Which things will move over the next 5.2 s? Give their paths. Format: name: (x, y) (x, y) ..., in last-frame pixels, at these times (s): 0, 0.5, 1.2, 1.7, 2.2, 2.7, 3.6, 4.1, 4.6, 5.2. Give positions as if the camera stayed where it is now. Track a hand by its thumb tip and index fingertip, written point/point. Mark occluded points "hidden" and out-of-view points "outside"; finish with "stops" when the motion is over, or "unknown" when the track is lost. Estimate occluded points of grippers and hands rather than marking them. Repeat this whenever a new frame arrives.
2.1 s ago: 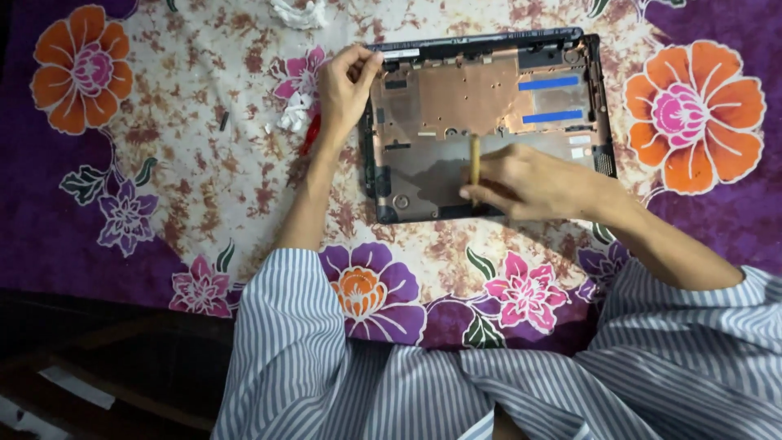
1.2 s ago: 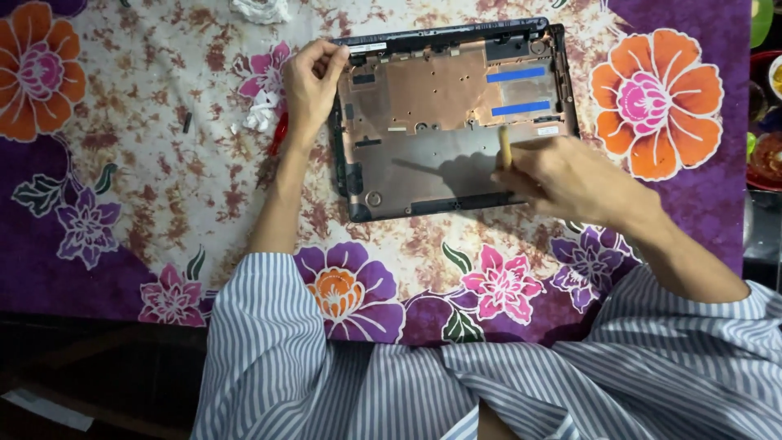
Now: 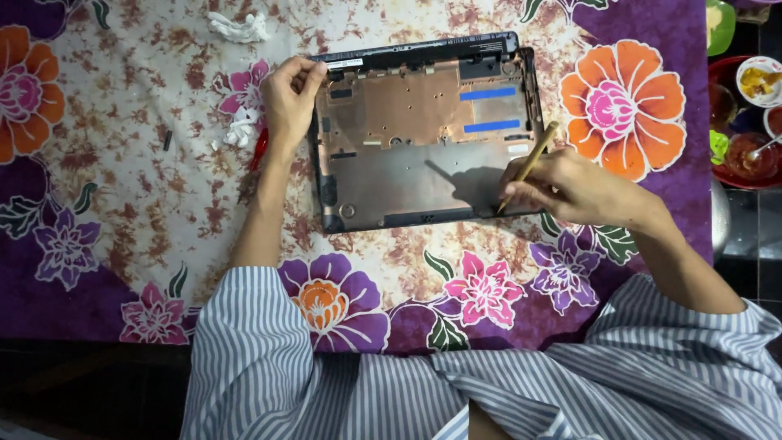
wooden-handled paintbrush: (528, 166) (550, 140) (554, 123) (543, 123) (525, 101) (532, 53) (545, 30) (538, 10) outside outside
laptop bottom cover with copper lining: (429, 141) (422, 126) stops
left hand: (325, 65)/(323, 73) (307, 55)/(306, 63) stops
right hand: (513, 194)/(500, 195) (542, 162)/(535, 163) (544, 146)/(559, 162) (542, 142)/(538, 153) (523, 120)/(533, 145) (515, 79)/(521, 92) (533, 51)/(544, 79) (528, 26)/(538, 48) (526, 14)/(530, 34) (524, 17)/(533, 39)

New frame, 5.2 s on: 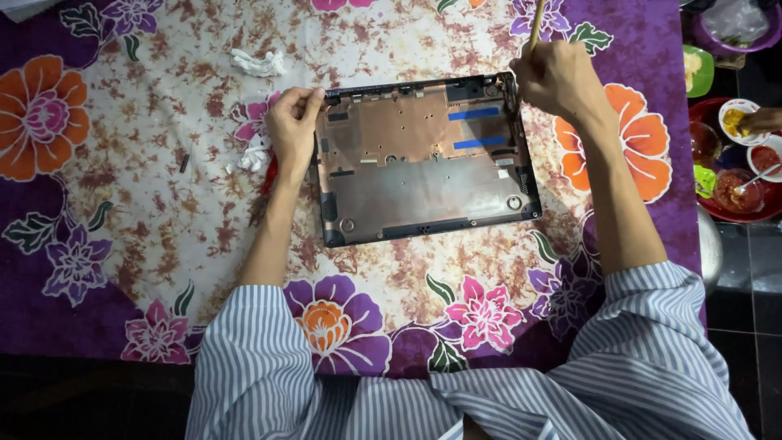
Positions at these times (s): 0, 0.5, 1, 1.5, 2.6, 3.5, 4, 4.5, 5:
wooden-handled paintbrush: (533, 43) (526, 46) (524, 54) (524, 86) (546, 117) (525, 131) (507, 139) (499, 144) (492, 136)
right hand: (523, 64)/(531, 82) (522, 76)/(523, 91) (516, 78)/(531, 101) (512, 114)/(517, 123) (522, 139)/(519, 146) (501, 157)/(486, 156) (492, 158)/(477, 156) (481, 156)/(466, 155) (471, 152)/(459, 153)

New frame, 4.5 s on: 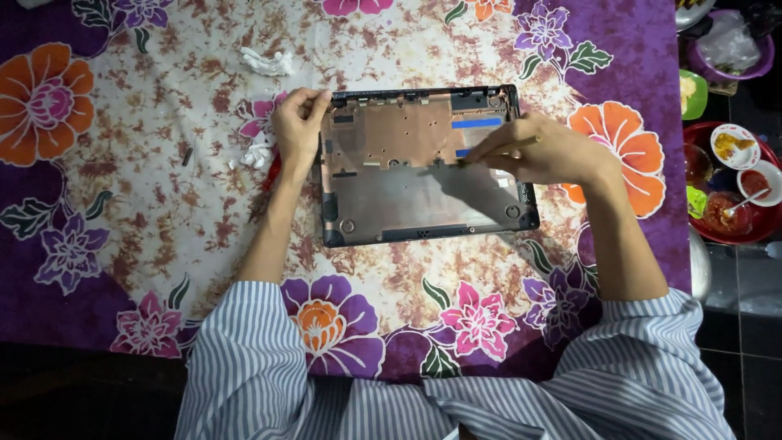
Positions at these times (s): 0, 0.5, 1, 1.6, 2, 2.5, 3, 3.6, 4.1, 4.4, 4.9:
wooden-handled paintbrush: (501, 150) (494, 142) (519, 137) (524, 89) (503, 75) (494, 79) (459, 40) (478, 45) (463, 131) (486, 134) (488, 134)
right hand: (483, 160)/(468, 159) (473, 157)/(462, 158) (508, 150)/(509, 157) (514, 114)/(517, 112) (497, 108)/(508, 111) (494, 90)/(508, 105) (448, 55)/(454, 75) (464, 49)/(460, 76) (453, 115)/(451, 113) (468, 120)/(463, 114) (474, 117)/(465, 111)

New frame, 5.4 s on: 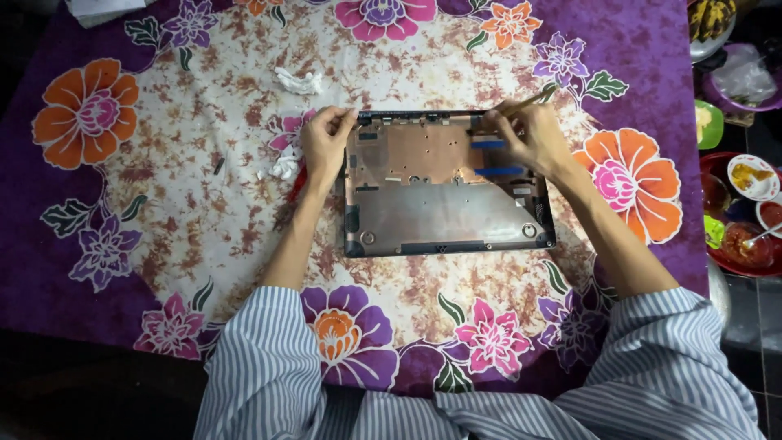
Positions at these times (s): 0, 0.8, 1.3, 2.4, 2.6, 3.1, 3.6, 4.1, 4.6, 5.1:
wooden-handled paintbrush: (513, 109) (526, 81) (530, 81) (547, 85) (548, 81) (561, 80) (564, 79) (553, 79) (552, 91) (512, 119)
right hand: (487, 117)/(487, 124) (516, 96)/(527, 120) (519, 100)/(514, 110) (525, 100)/(517, 109) (534, 97)/(533, 118) (543, 95)/(546, 122) (548, 98)/(542, 114) (532, 85)/(535, 107) (528, 113)/(527, 122) (499, 121)/(495, 134)

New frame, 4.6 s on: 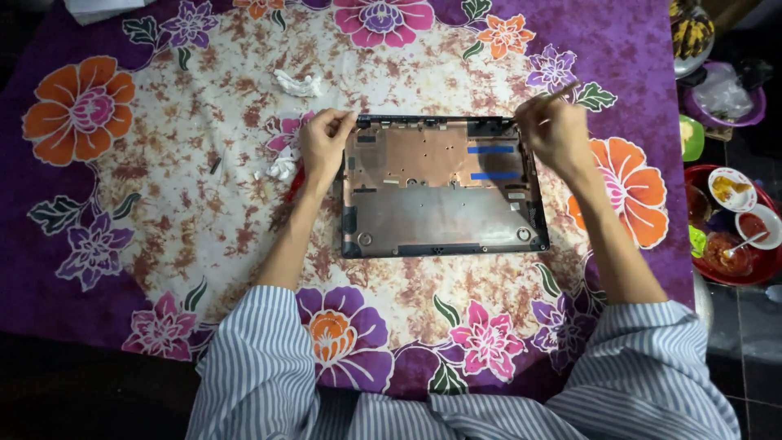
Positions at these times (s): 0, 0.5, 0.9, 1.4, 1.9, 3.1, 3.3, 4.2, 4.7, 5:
wooden-handled paintbrush: (547, 99) (509, 125) (471, 132) (473, 135) (465, 124) (416, 113) (406, 109) (396, 160) stops
left hand: (355, 115)/(352, 119) (356, 114)/(354, 120) (357, 113)/(356, 121) (357, 115)/(354, 120) (358, 115)/(355, 121) (356, 110)/(354, 120) (356, 110)/(354, 119) (354, 110)/(353, 121) (342, 105)/(344, 130) (344, 105)/(343, 132)
right hand: (524, 120)/(522, 128) (497, 126)/(492, 139) (469, 142)/(456, 145) (457, 132)/(450, 137) (446, 127)/(439, 132) (398, 120)/(398, 122) (382, 118)/(388, 127) (383, 145)/(383, 140) (378, 152)/(373, 150) (372, 151)/(368, 144)

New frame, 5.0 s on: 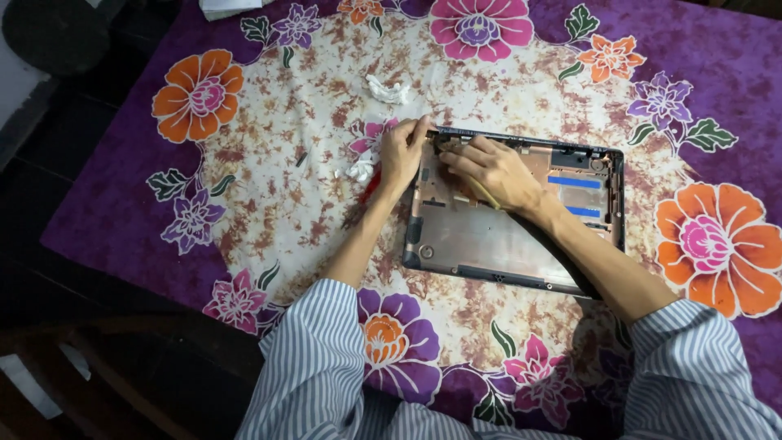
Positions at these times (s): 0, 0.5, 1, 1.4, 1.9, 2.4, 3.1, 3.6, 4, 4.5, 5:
wooden-handled paintbrush: (474, 185) (463, 168) (482, 128) (464, 134) (458, 132) (455, 136) (494, 147) (519, 140) (532, 138) (519, 159) (509, 166)
right hand: (452, 169)/(448, 160) (448, 154)/(452, 154) (460, 140)/(463, 143) (448, 154)/(451, 174) (440, 147)/(445, 169) (433, 150)/(446, 176) (473, 168)/(490, 185) (503, 162)/(515, 179) (514, 154)/(517, 168) (502, 175)/(497, 183) (510, 191)/(507, 201)

